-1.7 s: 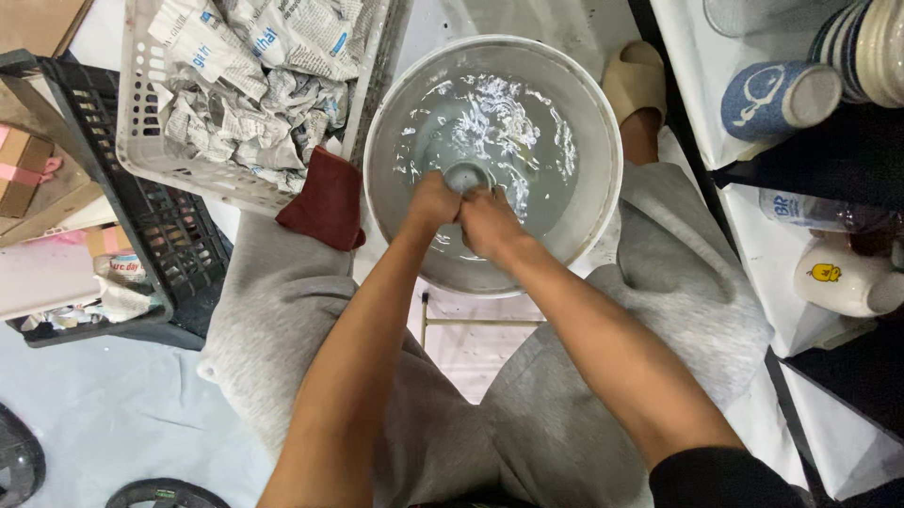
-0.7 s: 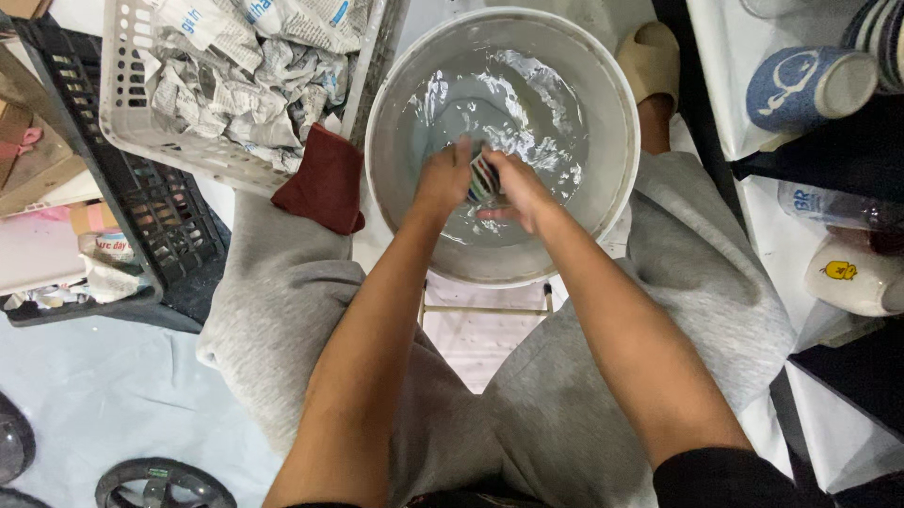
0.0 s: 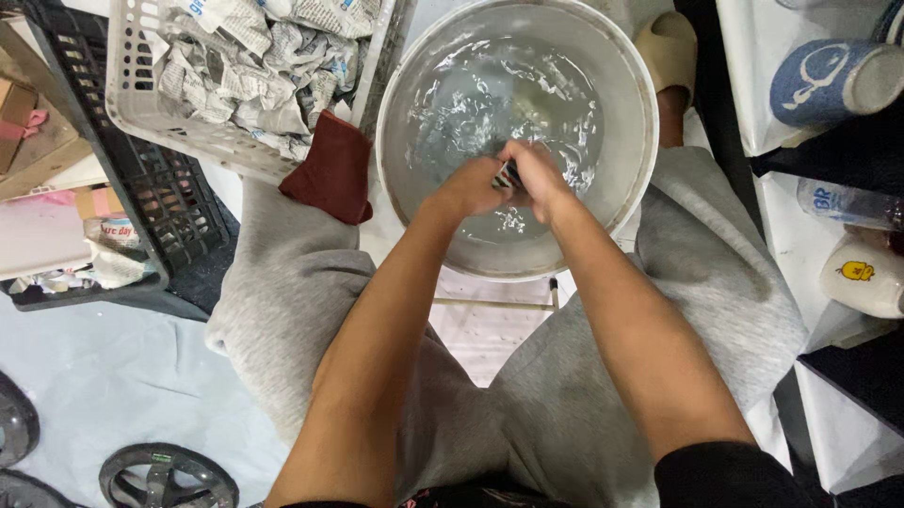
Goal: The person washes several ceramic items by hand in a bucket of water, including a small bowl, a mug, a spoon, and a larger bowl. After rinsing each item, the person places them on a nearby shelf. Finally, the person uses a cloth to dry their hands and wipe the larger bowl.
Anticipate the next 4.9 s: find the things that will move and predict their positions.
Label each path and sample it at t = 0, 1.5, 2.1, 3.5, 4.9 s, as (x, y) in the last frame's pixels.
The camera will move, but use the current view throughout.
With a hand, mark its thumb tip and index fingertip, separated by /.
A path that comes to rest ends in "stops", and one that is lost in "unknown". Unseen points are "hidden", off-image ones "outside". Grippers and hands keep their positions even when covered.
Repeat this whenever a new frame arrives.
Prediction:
striped ceramic cup: (506, 175) (477, 154) (474, 143) (488, 123) (480, 160)
left hand: (507, 194)/(506, 180) (486, 122)/(481, 143) (475, 139)/(467, 131) (486, 92)/(471, 82) (466, 171)/(458, 166)
right hand: (505, 151)/(501, 159) (469, 174)/(463, 168) (468, 181)/(469, 166) (512, 90)/(490, 110) (480, 199)/(473, 190)

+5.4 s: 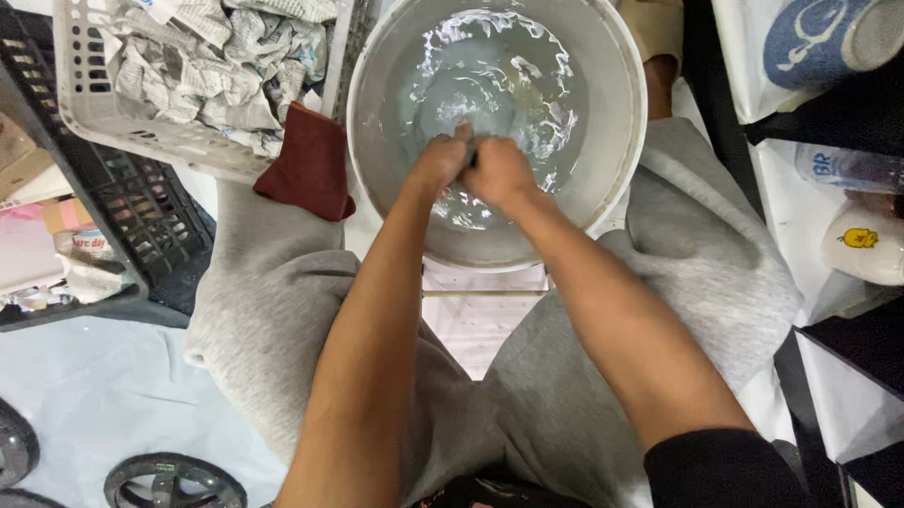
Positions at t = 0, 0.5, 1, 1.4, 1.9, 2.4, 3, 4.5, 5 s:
striped ceramic cup: (468, 152) (492, 154) (480, 136) (470, 144) (450, 139) (468, 97) (478, 80) (505, 126) (506, 86)
left hand: (462, 120)/(463, 143) (490, 99)/(483, 146) (461, 83)/(474, 96) (452, 95)/(456, 111) (445, 110)/(456, 112) (472, 128)/(455, 52) (480, 149)/(485, 39) (444, 197)/(507, 146) (441, 177)/(459, 13)
right hand: (459, 169)/(475, 158) (506, 113)/(492, 133) (484, 85)/(475, 120) (459, 109)/(462, 137) (450, 153)/(447, 140) (510, 61)/(484, 75) (555, 40)/(486, 39) (520, 164)/(505, 34) (474, 138)/(511, 30)

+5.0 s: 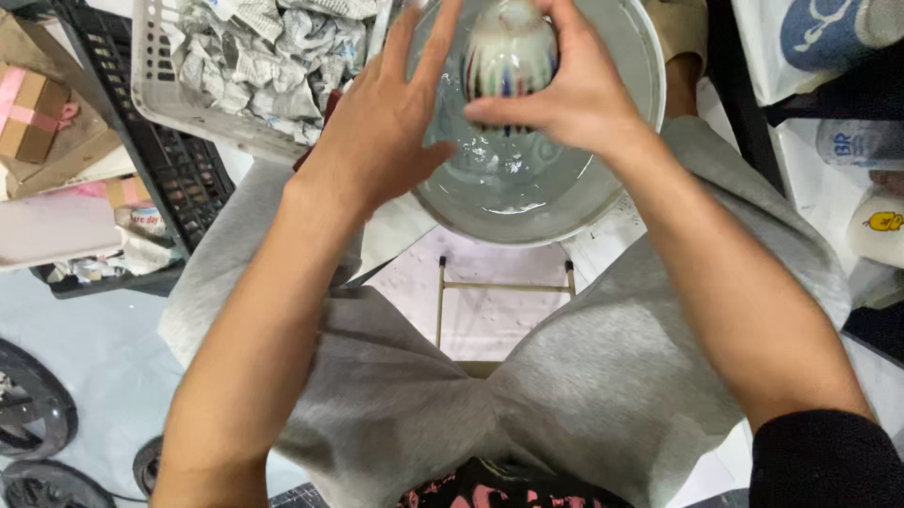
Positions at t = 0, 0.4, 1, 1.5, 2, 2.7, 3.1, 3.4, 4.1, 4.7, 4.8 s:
striped ceramic cup: (510, 63) (514, 80) (500, 110) (519, 101) (517, 97) (475, 101) (466, 100) hidden hidden hidden hidden
left hand: (452, 150)/outside (457, 168)/(451, 47) (476, 179)/(461, 75) (457, 185)/(458, 71) (460, 195)/(473, 60) (465, 124)/(476, 41) (511, 97)/(536, 69) unknown
right hand: (481, 113)/(513, 13) (486, 123)/(529, 39) (514, 84)/(494, 85) (487, 115)/(521, 74) (480, 116)/(532, 75) (496, 95)/(500, 89) (449, 156)/(459, 127) (415, 185)/(419, 156) (413, 193)/(412, 171) (448, 190)/(448, 174) (445, 187)/(446, 173)

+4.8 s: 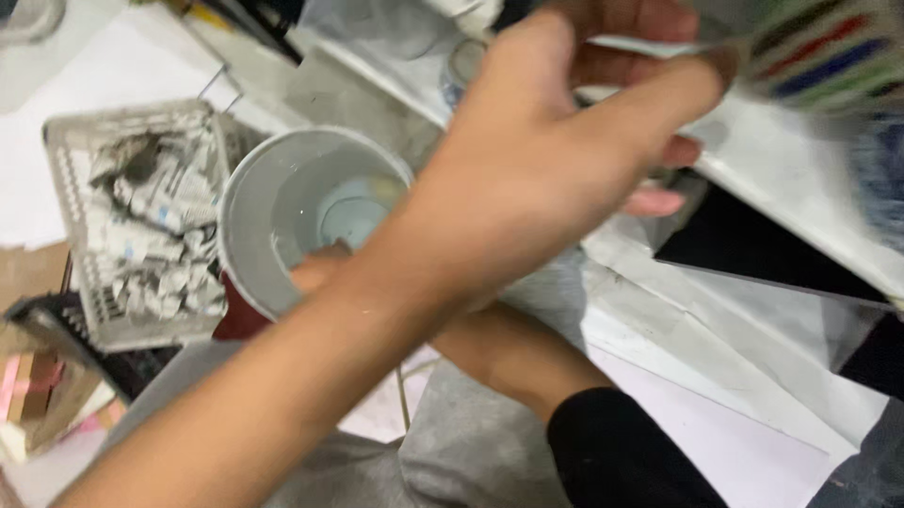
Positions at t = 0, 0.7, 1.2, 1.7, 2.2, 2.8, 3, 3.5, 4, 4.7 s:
cream ceramic soup spoon: (386, 188) hidden hidden hidden hidden (353, 152) (345, 168) (348, 197) (367, 187) (370, 185)
left hand: (729, 62)/(685, 24) (366, 197)/(352, 169) (370, 237)/(368, 200) (378, 244)/(372, 203) (391, 244)/(384, 213) (400, 254)/(393, 233) (393, 243)/(362, 225) (375, 215)/(358, 204) (369, 200)/(382, 197) (384, 223)/(385, 215)
right hand: (343, 286)/(343, 276) (432, 214)/(430, 200) (441, 182)/(450, 172) (437, 180)/(446, 170) (426, 171)/(437, 160) (373, 193)/(366, 155) (375, 203)/(358, 171) (355, 179)/(365, 186) (370, 161)/(381, 178) (374, 129)/(360, 158)

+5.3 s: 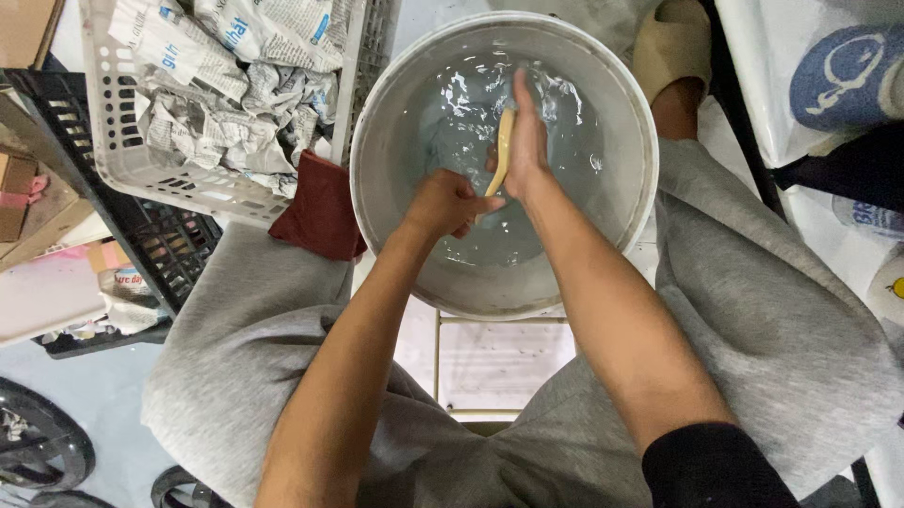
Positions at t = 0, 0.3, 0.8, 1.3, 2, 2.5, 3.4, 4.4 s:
cream ceramic soup spoon: (501, 152) (492, 146) (500, 118) (478, 140) (455, 157) (467, 156) (488, 145) (478, 119)
left hand: (497, 204)/(468, 213) (489, 199)/(484, 190) (469, 194)/(466, 177) (492, 169)/(465, 123) (462, 119)/(468, 144) (479, 163)/(479, 151) (483, 148)/(480, 141) (452, 142)/(449, 85)
right hand: (524, 74)/(503, 122) (482, 88)/(485, 85) (480, 111)/(498, 80) (496, 106)/(490, 107) (466, 96)/(450, 114) (468, 97)/(464, 129) (477, 114)/(465, 105) (488, 170)/(474, 88)

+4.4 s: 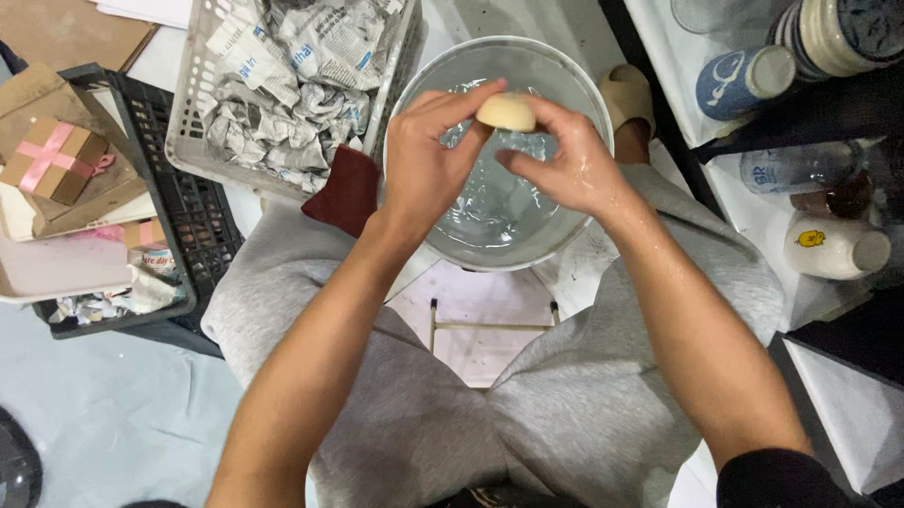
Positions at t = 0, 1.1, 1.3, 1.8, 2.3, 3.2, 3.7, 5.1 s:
cream ceramic soup spoon: (506, 114) (510, 139) (507, 142) (506, 146) (510, 146) (511, 142) (508, 139) (441, 110)
left hand: (491, 122)/(498, 82) (491, 181)/(483, 137) (484, 188)/(472, 149) (484, 196)/(467, 143) (484, 197)/(467, 140) (485, 201)/(468, 142) (488, 197)/(482, 129) (430, 136)/(428, 146)
right hand: (504, 157)/(500, 101) (515, 143)/(488, 116) (514, 145)/(492, 120) (509, 150)/(488, 125) (521, 147)/(501, 130) (520, 146)/(509, 130) (515, 131)/(518, 131) (522, 199)/(493, 155)

